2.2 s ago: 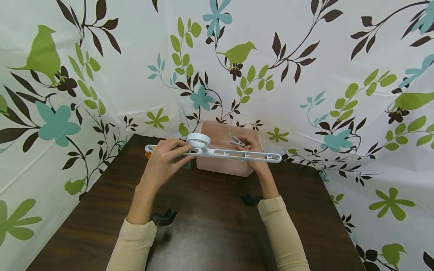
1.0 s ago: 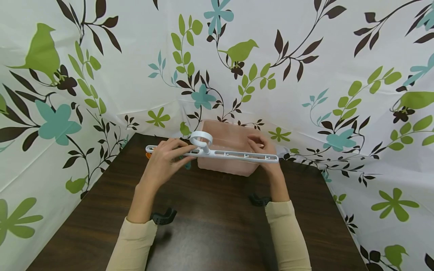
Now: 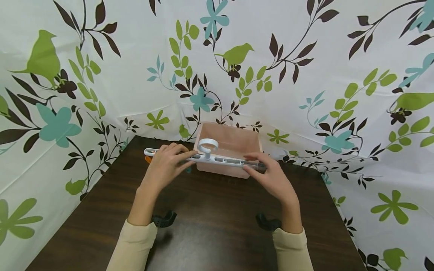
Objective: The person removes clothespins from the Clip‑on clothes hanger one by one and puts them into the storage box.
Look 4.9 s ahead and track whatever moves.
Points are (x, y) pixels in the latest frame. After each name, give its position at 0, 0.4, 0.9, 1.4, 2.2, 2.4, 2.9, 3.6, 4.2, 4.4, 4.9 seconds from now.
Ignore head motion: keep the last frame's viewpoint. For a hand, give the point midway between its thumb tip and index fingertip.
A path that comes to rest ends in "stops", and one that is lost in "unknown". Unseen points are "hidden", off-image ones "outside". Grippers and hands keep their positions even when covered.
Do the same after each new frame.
pale blue clip hanger: (205, 158) (208, 162) (210, 162) (228, 155) (242, 153) (244, 154) (245, 157) (243, 160) stops
orange clothespin: (148, 159) (150, 156) (152, 151) (174, 141) (190, 137) (191, 137) (186, 140) (182, 143) stops
white clothespin: hidden hidden hidden (193, 149) (207, 146) (207, 146) (207, 151) (204, 157) stops
teal clothespin: (189, 170) (188, 172) (195, 165) (203, 158) (217, 156) (218, 157) (220, 160) (217, 164) stops
left hand: (192, 160) (194, 161) (195, 159) (188, 147) (190, 136) (190, 131) (193, 136) (190, 144) (188, 143) stops
right hand: (243, 164) (232, 173) (227, 173) (243, 168) (259, 169) (260, 169) (262, 171) (260, 173) stops

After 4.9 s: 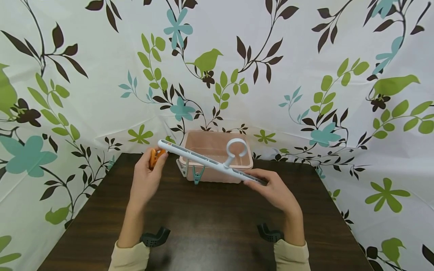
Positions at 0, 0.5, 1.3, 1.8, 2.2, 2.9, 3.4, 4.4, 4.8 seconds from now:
pale blue clip hanger: (224, 167) (224, 167) (225, 167) (233, 158) (237, 156) (240, 154) (243, 152) (243, 153) (239, 154)
orange clothespin: (155, 157) (156, 155) (157, 154) (165, 154) (182, 139) (188, 137) (195, 141) hidden hidden
white clothespin: (183, 169) (182, 168) (184, 172) (194, 157) (198, 153) (200, 149) (204, 144) (204, 145) (200, 148)
teal clothespin: (197, 176) (197, 175) (199, 178) (207, 164) (210, 162) (212, 158) (216, 155) (216, 155) (212, 157)
left hand: (162, 154) (160, 154) (158, 153) (166, 151) (181, 138) (190, 136) (199, 140) (200, 143) (199, 145)
right hand: (242, 180) (243, 179) (244, 179) (252, 172) (254, 170) (257, 168) (259, 166) (259, 166) (255, 167)

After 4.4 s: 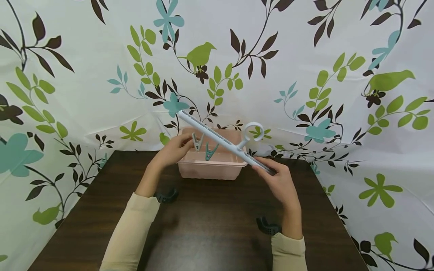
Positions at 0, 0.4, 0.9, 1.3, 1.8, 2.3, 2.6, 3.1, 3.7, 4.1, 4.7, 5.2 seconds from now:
pale blue clip hanger: (237, 151) (233, 151) (229, 154) (225, 155) (226, 155) (227, 156) (228, 157) (229, 157) (229, 155) (231, 154) stops
white clothespin: (197, 143) (193, 146) (187, 150) (182, 150) (181, 148) (181, 147) (181, 147) (181, 149) (173, 146) (167, 141) (182, 140) (193, 141)
teal clothespin: (210, 153) (205, 155) (205, 160) (201, 163) (201, 163) (203, 163) (203, 164) (203, 166) (204, 163) (206, 161) stops
left hand: (194, 141) (193, 143) (191, 155) (184, 154) (182, 153) (181, 153) (180, 154) (178, 152) (172, 149) (164, 142) (182, 138) (194, 141)
right hand: (253, 163) (250, 165) (247, 167) (244, 168) (244, 169) (245, 170) (245, 170) (245, 171) (246, 168) (248, 167) stops

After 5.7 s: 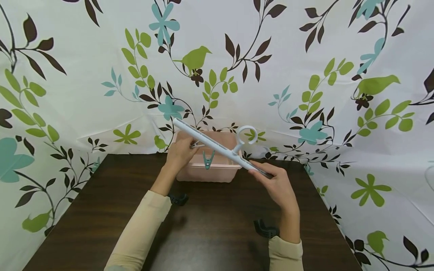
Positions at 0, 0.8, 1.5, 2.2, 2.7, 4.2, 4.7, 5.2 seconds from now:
pale blue clip hanger: (232, 154) (232, 155) (227, 155) (221, 155) (224, 154) (218, 158) stops
teal clothespin: (207, 161) (207, 160) (202, 162) (196, 162) (199, 159) (189, 158) (188, 156) (187, 156)
left hand: (195, 146) (194, 146) (188, 150) (192, 159) (199, 166) (191, 162) (189, 159) (186, 157)
right hand: (249, 168) (249, 168) (243, 169) (239, 168) (242, 168) (236, 171) stops

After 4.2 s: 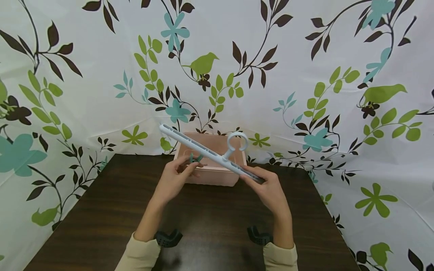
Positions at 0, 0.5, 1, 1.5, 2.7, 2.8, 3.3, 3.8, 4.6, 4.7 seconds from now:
pale blue clip hanger: (222, 160) (223, 160) (222, 159) (224, 160) (238, 156) (238, 156) (238, 155) (237, 156) (233, 157) (232, 157)
teal clothespin: (195, 160) (193, 158) (192, 157) (194, 157) (199, 155) (199, 153) (199, 144) (201, 147) hidden hidden
left hand: (196, 164) (194, 160) (192, 158) (193, 157) (196, 157) (196, 155) (197, 146) (201, 149) (199, 145) (198, 144)
right hand: (240, 174) (240, 173) (239, 173) (241, 173) (253, 172) (253, 171) (253, 171) (252, 171) stops

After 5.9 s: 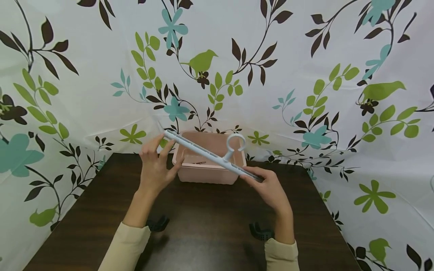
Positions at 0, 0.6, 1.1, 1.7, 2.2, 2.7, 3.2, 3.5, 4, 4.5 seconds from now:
pale blue clip hanger: (224, 162) (216, 171) (211, 176) (206, 189) (209, 205) (212, 209) (211, 206) stops
left hand: (174, 149) (179, 158) (172, 165) (163, 186) (168, 205) (166, 210) stops
right hand: (240, 175) (233, 181) (230, 187) (235, 201) (242, 215) (247, 216) (246, 211) stops

